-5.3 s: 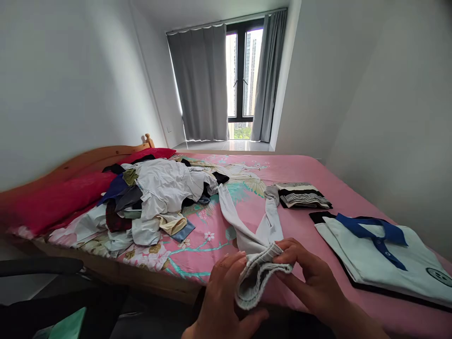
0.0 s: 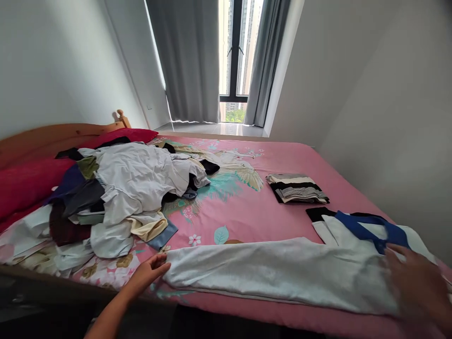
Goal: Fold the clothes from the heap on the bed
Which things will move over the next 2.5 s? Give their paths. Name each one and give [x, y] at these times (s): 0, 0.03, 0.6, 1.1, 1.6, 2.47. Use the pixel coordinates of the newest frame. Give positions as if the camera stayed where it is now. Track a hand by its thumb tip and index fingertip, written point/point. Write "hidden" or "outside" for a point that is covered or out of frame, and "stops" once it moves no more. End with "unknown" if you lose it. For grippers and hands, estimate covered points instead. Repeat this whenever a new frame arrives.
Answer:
light grey sweatpants: [286, 271] [285, 272] [286, 269] [279, 272] [270, 275] [284, 270]
left hand: [170, 264]/[169, 259] [171, 263]/[170, 258] [168, 272]/[164, 271] [172, 266]/[164, 267] [168, 272]/[163, 275] [171, 255]/[175, 245]

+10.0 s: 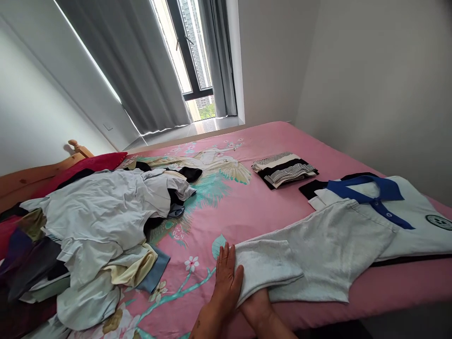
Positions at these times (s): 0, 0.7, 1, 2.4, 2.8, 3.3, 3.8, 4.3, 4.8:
light grey sweatpants: [314, 252] [311, 252] [311, 251] [312, 254] [282, 269] [253, 285] [260, 276] [256, 271] [259, 270]
left hand: [238, 267]/[233, 247] [248, 278]/[236, 251] [248, 280]/[235, 251] [305, 268]/[300, 244] [311, 275]/[302, 248] unknown
right hand: [235, 268]/[225, 262] [288, 254]/[292, 256] [283, 250]/[285, 253] [370, 212]/[377, 218] [318, 245]/[303, 226] [253, 274]/[253, 267] [292, 265]/[285, 255] [287, 269]/[283, 248] [280, 271]/[271, 251]

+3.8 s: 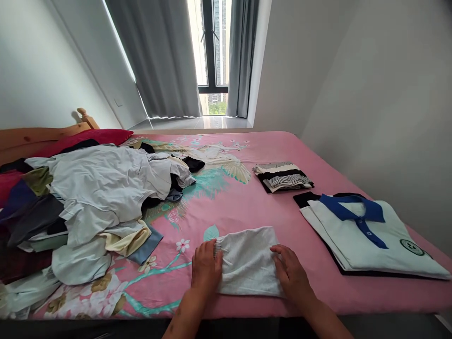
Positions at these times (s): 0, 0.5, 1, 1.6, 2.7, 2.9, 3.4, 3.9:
light grey sweatpants: [246, 263] [242, 259] [245, 259] [251, 262] [243, 251] [242, 254] [243, 253] [277, 189]
left hand: [218, 251]/[217, 239] [213, 239]/[215, 237] [241, 274]/[240, 249] [217, 249]/[223, 236] [234, 265]/[244, 247] [222, 276]/[212, 249] [222, 256]/[218, 253] [260, 184]/[253, 184]
right hand: [276, 258]/[271, 249] [270, 263]/[269, 244] [264, 262]/[259, 244] [274, 239]/[272, 236] [264, 257]/[255, 245] [272, 262]/[275, 243] [272, 251]/[267, 249] [310, 179]/[301, 174]

